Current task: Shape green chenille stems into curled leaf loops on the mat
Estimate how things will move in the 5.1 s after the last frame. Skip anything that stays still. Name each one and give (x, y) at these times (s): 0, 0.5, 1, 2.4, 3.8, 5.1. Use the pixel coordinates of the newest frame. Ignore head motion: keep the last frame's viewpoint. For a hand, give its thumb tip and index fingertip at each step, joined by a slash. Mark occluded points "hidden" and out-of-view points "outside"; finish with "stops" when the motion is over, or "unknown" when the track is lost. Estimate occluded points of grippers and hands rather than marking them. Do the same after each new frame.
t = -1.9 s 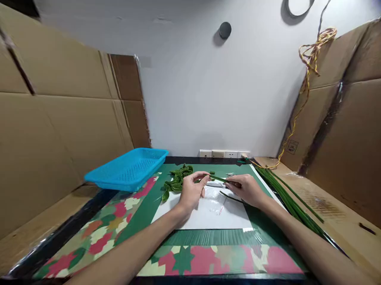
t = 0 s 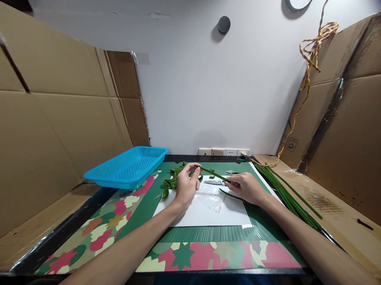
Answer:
green chenille stem: (217, 175) (213, 176) (214, 178) (215, 179) (217, 183) (218, 183)
left hand: (201, 167)/(200, 167) (213, 173)/(214, 177) (214, 174)/(213, 183) (216, 177)/(215, 183) (218, 181)/(216, 182) (218, 179)/(215, 179)
right hand: (226, 181)/(232, 190) (224, 184)/(229, 191) (224, 185)/(230, 192) (225, 183)/(223, 183) (222, 187)/(217, 185) (223, 182)/(222, 185)

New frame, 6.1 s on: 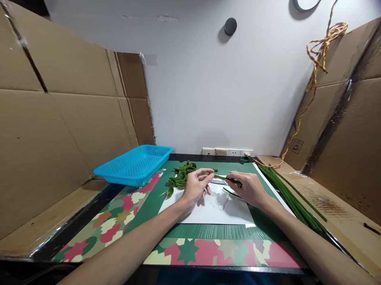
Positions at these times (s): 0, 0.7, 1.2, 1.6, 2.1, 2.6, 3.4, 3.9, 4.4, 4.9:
left hand: (217, 173)/(214, 172) (219, 175)/(219, 181) (223, 182)/(222, 182) (225, 182)/(225, 182) (221, 178)/(221, 178) (220, 176)/(217, 174) (223, 180)/(221, 180) (213, 170)/(210, 169) (220, 175)/(214, 167) (218, 172)/(215, 176)

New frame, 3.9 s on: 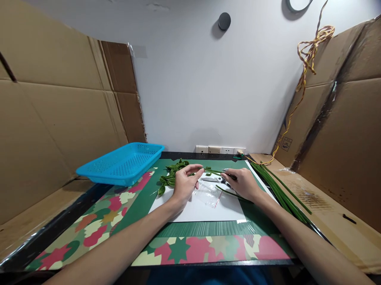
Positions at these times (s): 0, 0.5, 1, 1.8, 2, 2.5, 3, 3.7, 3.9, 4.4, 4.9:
green chenille stem: (213, 172) (213, 174) (211, 176) (214, 179) (214, 178) (213, 179) (211, 177) (220, 169) (220, 169) (221, 170) (223, 171)
left hand: (206, 168)/(202, 168) (212, 173)/(206, 166) (210, 171)/(207, 175) (213, 175)/(210, 177) (215, 177)/(211, 178) (212, 178)/(209, 177) (209, 174)/(206, 172) (221, 187)/(218, 187) (221, 186)/(216, 187) (218, 185)/(216, 185) (219, 182)/(218, 186)
right hand: (222, 173)/(226, 182) (220, 176)/(219, 181) (219, 178)/(219, 186) (217, 179)/(219, 185) (218, 176)/(220, 182) (220, 174)/(219, 172) (217, 183)/(217, 183) (218, 177)/(221, 180) (217, 177)/(221, 181) (217, 177)/(218, 180) (216, 180)/(218, 184)

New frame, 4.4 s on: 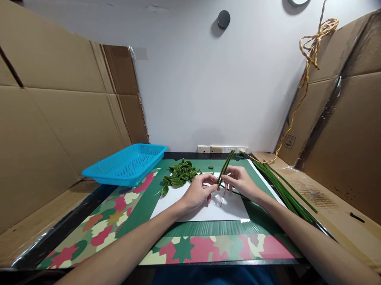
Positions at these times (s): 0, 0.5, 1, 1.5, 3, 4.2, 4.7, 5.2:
green chenille stem: (224, 169) (226, 170) (226, 171) (222, 172) (219, 171) (215, 168) (227, 169) (226, 168)
left hand: (221, 185)/(218, 184) (222, 182)/(221, 185) (221, 182)/(217, 191) (219, 179)/(217, 189) (215, 175)/(217, 177) (213, 172)/(215, 173) (216, 173)/(223, 182) (217, 175)/(220, 181)
right hand: (220, 177)/(221, 179) (219, 180)/(221, 183) (223, 170)/(226, 176) (220, 175)/(219, 180) (227, 166)/(229, 175) (231, 164)/(228, 166) (234, 161)/(229, 164) (223, 169)/(219, 172)

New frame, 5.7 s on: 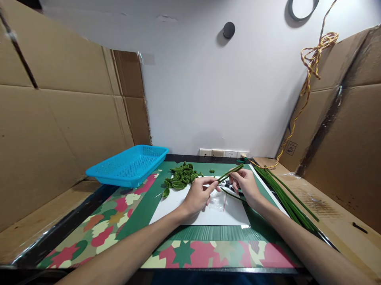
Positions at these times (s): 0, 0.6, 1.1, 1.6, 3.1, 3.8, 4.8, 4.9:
green chenille stem: (227, 174) (228, 175) (227, 173) (228, 176) (226, 175) (220, 171) (221, 177) (221, 177)
left hand: (221, 181)/(223, 185) (218, 181)/(220, 184) (219, 182)/(221, 181) (221, 186)/(224, 188) (221, 183)/(220, 192) (216, 174)/(218, 184) (218, 177)/(221, 187) (218, 177)/(222, 187)
right hand: (229, 172)/(229, 176) (243, 166)/(241, 168) (226, 174)/(223, 174) (227, 175)/(228, 181) (225, 173)/(229, 186) (222, 178)/(220, 169) (224, 178)/(223, 176) (224, 180)/(223, 177)

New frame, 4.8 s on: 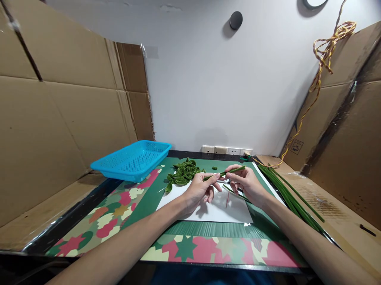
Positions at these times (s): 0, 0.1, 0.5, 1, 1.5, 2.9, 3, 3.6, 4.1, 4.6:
right hand: (227, 175)/(226, 173) (227, 176)/(226, 173) (226, 176)/(227, 176) (225, 175)/(226, 179) (225, 179)/(222, 180) (225, 180)/(222, 180) (225, 179)/(222, 179) (227, 178)/(223, 180) (227, 178)/(224, 181) (224, 182)/(220, 184)

